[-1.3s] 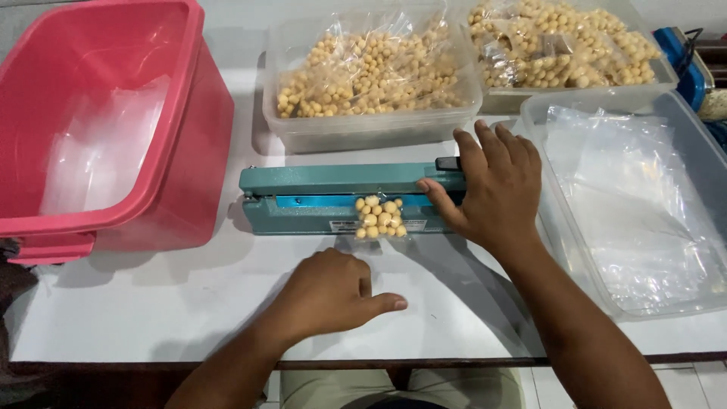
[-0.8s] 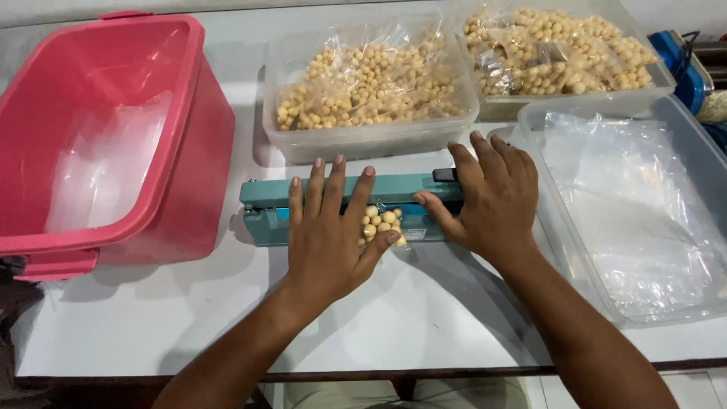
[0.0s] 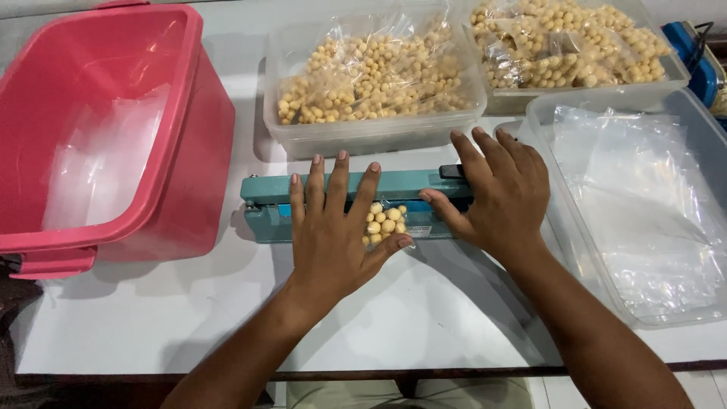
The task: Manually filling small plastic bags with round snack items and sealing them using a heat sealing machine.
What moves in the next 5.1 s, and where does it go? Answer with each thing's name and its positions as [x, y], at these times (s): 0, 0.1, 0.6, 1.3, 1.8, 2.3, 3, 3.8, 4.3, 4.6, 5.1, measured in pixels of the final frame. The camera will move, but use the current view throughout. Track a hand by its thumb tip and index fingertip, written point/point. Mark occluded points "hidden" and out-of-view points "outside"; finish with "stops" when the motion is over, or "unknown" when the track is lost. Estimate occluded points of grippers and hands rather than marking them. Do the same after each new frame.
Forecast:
small clear bag of round snacks: [384, 223] [384, 223] [384, 223] [384, 223] [384, 223] [386, 222] [385, 221] [383, 211] [402, 218] [392, 225] [391, 229]
teal heat sealer arm with black handle: [377, 185] [377, 185] [377, 184] [377, 185] [378, 185] [379, 184] [378, 182] [379, 169] [384, 160] [398, 154] [406, 153]
left hand: [411, 237]/[376, 166] [410, 234]/[378, 166] [413, 238]/[378, 166] [414, 241]/[378, 167] [416, 246]/[376, 166] [409, 259]/[394, 230] [394, 222]/[397, 226] [386, 225]/[390, 226] [391, 237]/[391, 235] [372, 232]/[367, 221] [366, 231]/[360, 221]
right hand: [421, 190]/[457, 135] [421, 191]/[451, 132] [420, 191]/[446, 136] [420, 191]/[447, 142] [420, 192]/[449, 141] [422, 190]/[451, 141] [418, 189]/[450, 139] [418, 174]/[450, 111] [415, 160]/[452, 88] [490, 159]/[522, 101] [457, 263]/[455, 230]

